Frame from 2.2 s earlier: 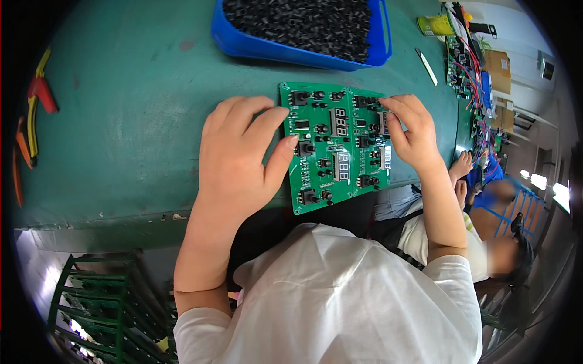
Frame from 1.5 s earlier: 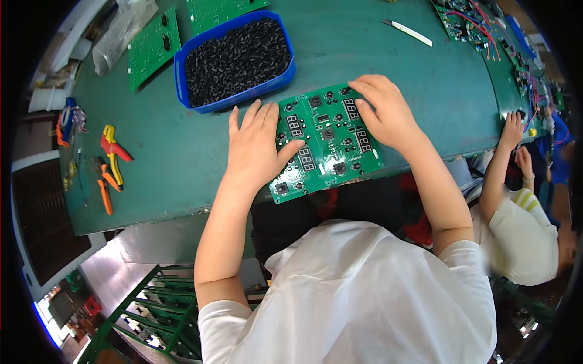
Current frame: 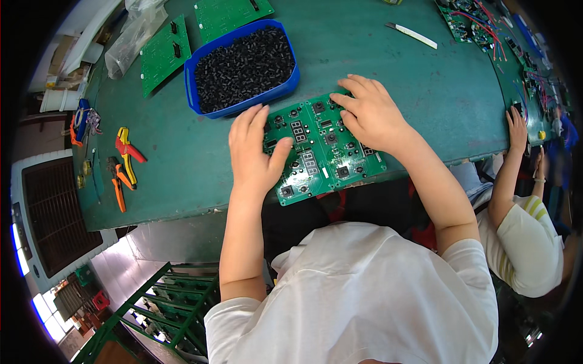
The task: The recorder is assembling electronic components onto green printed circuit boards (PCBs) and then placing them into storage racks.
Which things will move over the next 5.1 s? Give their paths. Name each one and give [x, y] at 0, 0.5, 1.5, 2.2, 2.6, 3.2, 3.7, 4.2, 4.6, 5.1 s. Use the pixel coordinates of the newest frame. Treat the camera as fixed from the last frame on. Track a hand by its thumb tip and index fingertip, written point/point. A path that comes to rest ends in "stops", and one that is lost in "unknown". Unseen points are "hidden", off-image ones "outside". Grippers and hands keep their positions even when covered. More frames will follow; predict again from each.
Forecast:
green circuit board with digit displays: [321, 147] [321, 147] [325, 148] [335, 156] [335, 159] [328, 158] [325, 157] stops
left hand: [290, 139]/[266, 108] [272, 171]/[254, 153] [281, 158]/[269, 162] [293, 174]/[272, 170] [290, 176]/[271, 171] [279, 173]/[265, 170] [273, 162]/[263, 164] [274, 157]/[264, 163] [279, 159]/[264, 165] [280, 160]/[264, 165]
right hand: [346, 112]/[338, 96] [362, 109]/[351, 94] [386, 135]/[378, 131] [413, 147]/[394, 142] [419, 153]/[397, 150] [415, 158]/[395, 155] [404, 153]/[384, 151] [386, 146]/[377, 144] stops

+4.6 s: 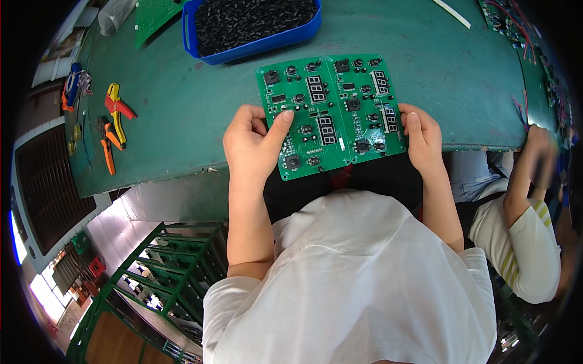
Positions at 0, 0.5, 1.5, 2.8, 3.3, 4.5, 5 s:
left hand: [286, 114]/[269, 120] [288, 116]/[269, 121] [292, 149]/[266, 135] [285, 160]/[267, 134] [291, 162]/[267, 129] [299, 172]/[270, 137] [298, 170]/[270, 135]
right hand: [407, 112]/[398, 109] [409, 111]/[397, 110] [393, 115]/[393, 104] [418, 120]/[400, 112] [426, 128]/[411, 117] stops

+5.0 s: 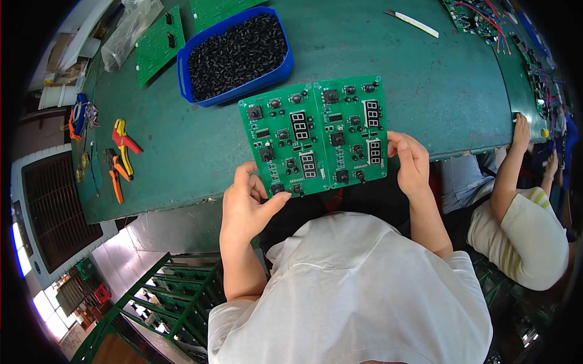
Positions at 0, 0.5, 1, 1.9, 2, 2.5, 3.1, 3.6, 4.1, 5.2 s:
left hand: [285, 195]/[259, 167] [286, 195]/[261, 169] [294, 198]/[266, 169] [298, 198]/[267, 169] [297, 199]/[267, 169] [298, 198]/[268, 168] [298, 197]/[269, 167] [297, 194]/[270, 167] [285, 193]/[269, 164] [273, 201]/[271, 165]
right hand: [401, 141]/[383, 134] [400, 141]/[381, 134] [400, 137]/[385, 132] [402, 137]/[386, 130] [401, 137]/[386, 131] [402, 136]/[388, 130] [402, 136]/[387, 130] [402, 136]/[386, 131] [409, 134]/[391, 126] [415, 138]/[395, 126]

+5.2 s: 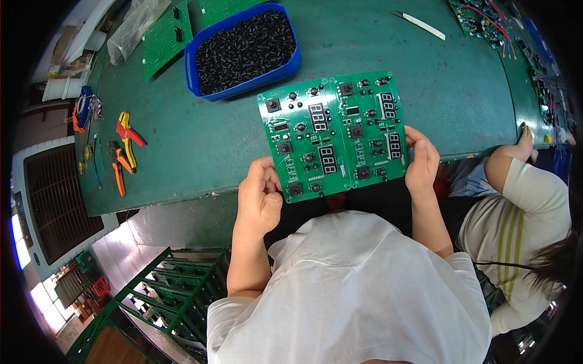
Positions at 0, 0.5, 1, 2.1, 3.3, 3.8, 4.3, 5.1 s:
green circuit board with digit displays: [340, 135] [340, 131] [351, 134] [332, 139] [269, 168] [252, 210] [237, 260] [189, 137]
left hand: [278, 197]/[276, 161] [307, 195]/[277, 158] [313, 201]/[277, 161] [297, 194]/[266, 161] [279, 238]/[260, 230] [272, 272]/[257, 264] [262, 286]/[251, 279] [177, 174]/[175, 174]
right hand: [419, 139]/[401, 126] [422, 143]/[404, 127] [427, 157]/[411, 130] [422, 175]/[412, 139] [317, 101]/[297, 105] [300, 163]/[278, 156] [272, 244]/[261, 227] [393, 147]/[390, 137]

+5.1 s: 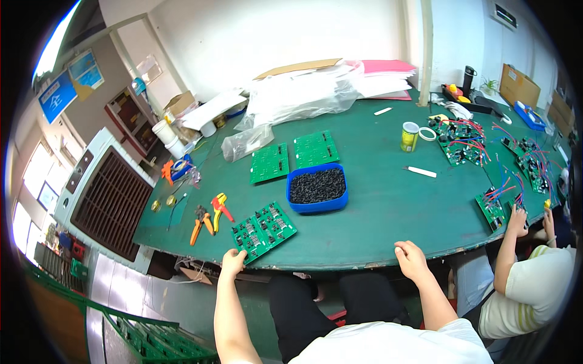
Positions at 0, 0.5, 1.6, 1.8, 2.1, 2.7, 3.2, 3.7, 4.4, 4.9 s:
white foam sheet: hidden hidden hidden hidden hidden hidden [292, 80] [300, 65] [279, 78] [142, 171]
left hand: [245, 252]/[241, 253] [300, 266]/[295, 264] [332, 247]/[324, 253] [333, 249]/[325, 255] [335, 263]/[331, 268] [341, 274]/[335, 277] [321, 263]/[319, 267] [312, 243]/[313, 250] [252, 154]/[261, 159] [137, 257]/[135, 253]
right hand: [397, 249]/[397, 245] [402, 243]/[401, 241] [410, 200]/[412, 191] [359, 154]/[361, 143] [329, 120]/[331, 113] [310, 98]/[314, 96] [312, 99]/[310, 93] [313, 72]/[313, 72] [326, 127]/[323, 127] [261, 218]/[257, 215]

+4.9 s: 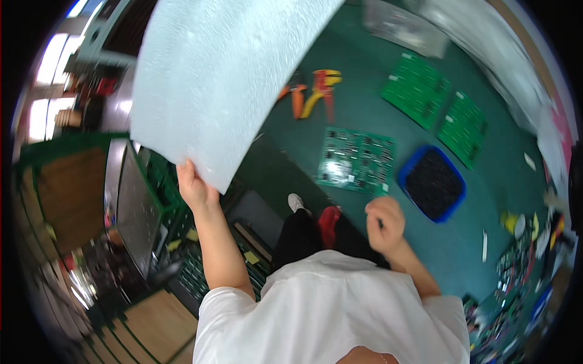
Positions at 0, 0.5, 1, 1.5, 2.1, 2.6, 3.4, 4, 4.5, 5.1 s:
green circuit board with digit displays: [357, 161] [357, 161] [357, 161] [357, 161] [357, 161] [357, 161] [357, 161] [357, 161] [363, 158] [376, 184]
white foam sheet: [219, 77] [194, 264] [226, 309] [219, 308] stops
left hand: [188, 157]/[184, 142] [225, 301]/[219, 300] [247, 326]/[243, 327] [240, 315]/[236, 325] [237, 306]/[226, 307] [239, 304]/[227, 307] [234, 300]/[222, 306] [272, 235]/[269, 229] [329, 176]/[325, 164] [351, 203]/[341, 190]
right hand: [370, 214]/[370, 212] [284, 229]/[284, 229] [311, 242]/[310, 241] [291, 251]/[290, 249] [296, 249]/[295, 247] [298, 247]/[297, 244] [310, 250]/[309, 247] [344, 256]/[344, 251] [382, 245]/[381, 244] [396, 225]/[394, 222]

